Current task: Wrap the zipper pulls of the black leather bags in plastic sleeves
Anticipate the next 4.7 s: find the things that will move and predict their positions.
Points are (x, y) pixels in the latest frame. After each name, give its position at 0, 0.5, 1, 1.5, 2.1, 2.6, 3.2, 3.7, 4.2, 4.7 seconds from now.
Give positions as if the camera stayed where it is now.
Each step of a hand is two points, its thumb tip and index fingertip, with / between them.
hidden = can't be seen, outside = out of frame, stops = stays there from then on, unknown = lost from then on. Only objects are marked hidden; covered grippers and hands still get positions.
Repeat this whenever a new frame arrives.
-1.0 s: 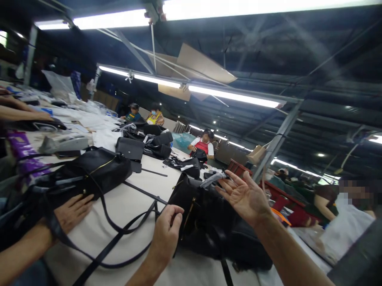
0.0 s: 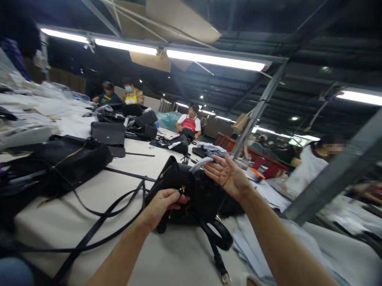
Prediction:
black leather backpack: (188, 195) (187, 186) (190, 183) (185, 183) (184, 182) (182, 182) (182, 185) stops
small clear plastic sleeve: hidden hidden hidden hidden hidden (279, 234) (192, 227) (175, 199) (171, 196) (171, 195)
left hand: (183, 194)/(186, 200) (184, 179)/(185, 180) (189, 177)/(193, 179) (185, 179)/(187, 181) (184, 179)/(186, 181) (184, 178)/(185, 179) (183, 180)/(184, 181) (177, 179)/(176, 186) (175, 182)/(171, 190) (175, 185)/(169, 190)
right hand: (224, 156)/(213, 156) (262, 228)/(251, 225) unknown

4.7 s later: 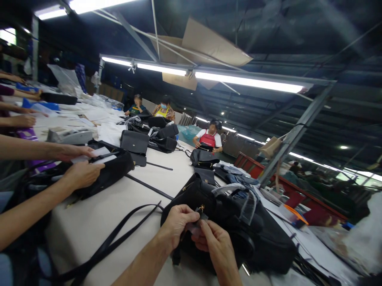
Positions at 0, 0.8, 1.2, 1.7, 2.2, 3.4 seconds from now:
left hand: (202, 215)/(193, 218) (202, 216)/(195, 217) (199, 214)/(194, 214) (201, 215)/(194, 216) (189, 218)/(196, 218) (198, 219)/(194, 218)
right hand: (201, 218)/(193, 228) (203, 219)/(194, 222) (202, 219)/(198, 218) (200, 214)/(198, 215) (198, 212)/(196, 219) (192, 222)/(192, 222)

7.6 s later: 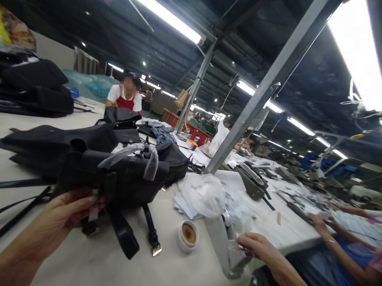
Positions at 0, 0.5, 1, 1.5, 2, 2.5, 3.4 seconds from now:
black leather backpack: (110, 181) (109, 179) (112, 183) (113, 180) (110, 179) (117, 184) (119, 183)
small clear plastic sleeve: (94, 208) (91, 208) (89, 205) (86, 201) (92, 195) (92, 208) (94, 205)
left hand: (98, 201)/(97, 191) (98, 196)/(98, 191) (92, 201)/(89, 201) (92, 201)/(84, 201) (84, 207)/(98, 197) (84, 212)/(95, 205) (94, 203)/(83, 202)

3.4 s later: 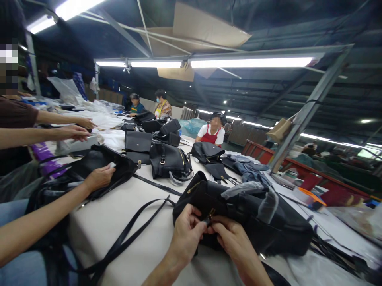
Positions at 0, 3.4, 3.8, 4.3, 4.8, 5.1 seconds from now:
black leather backpack: (227, 214) (182, 177) (144, 179) (141, 180) (146, 176) (163, 156)
black leather backpack: (170, 161) (170, 161) (170, 161) (174, 155) (232, 184) (237, 220)
small clear plastic sleeve: (208, 225) (163, 162) hidden hidden hidden hidden
left hand: (210, 223)/(201, 218) (153, 163)/(154, 162) (128, 179)/(126, 179) (121, 179)/(119, 179) (130, 168)/(130, 169) (179, 169)/(171, 158)

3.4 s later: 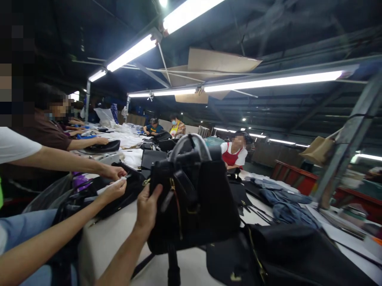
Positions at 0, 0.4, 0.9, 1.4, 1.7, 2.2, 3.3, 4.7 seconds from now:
black leather backpack: (192, 203) (155, 200) (153, 202) (159, 197) (175, 177) (166, 177) stops
black leather backpack: (184, 182) (184, 182) (186, 176) (251, 221) (256, 274) outside outside (233, 272)
left hand: (163, 185)/(164, 183) (139, 198)/(138, 198) (134, 197)/(133, 197) (144, 186)/(143, 188) (190, 192)/(183, 179) (218, 251)/(214, 232) (202, 263)/(206, 251) (188, 225)/(186, 216)

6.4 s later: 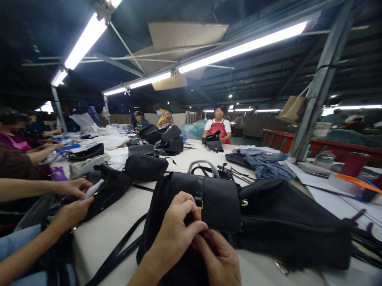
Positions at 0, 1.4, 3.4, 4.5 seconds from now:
black leather backpack: (194, 222) (197, 225) hidden (168, 233)
left hand: (201, 223)/(198, 223) (168, 217)/(179, 216) unknown
right hand: (194, 236)/(192, 224) (232, 224)/(231, 212) unknown

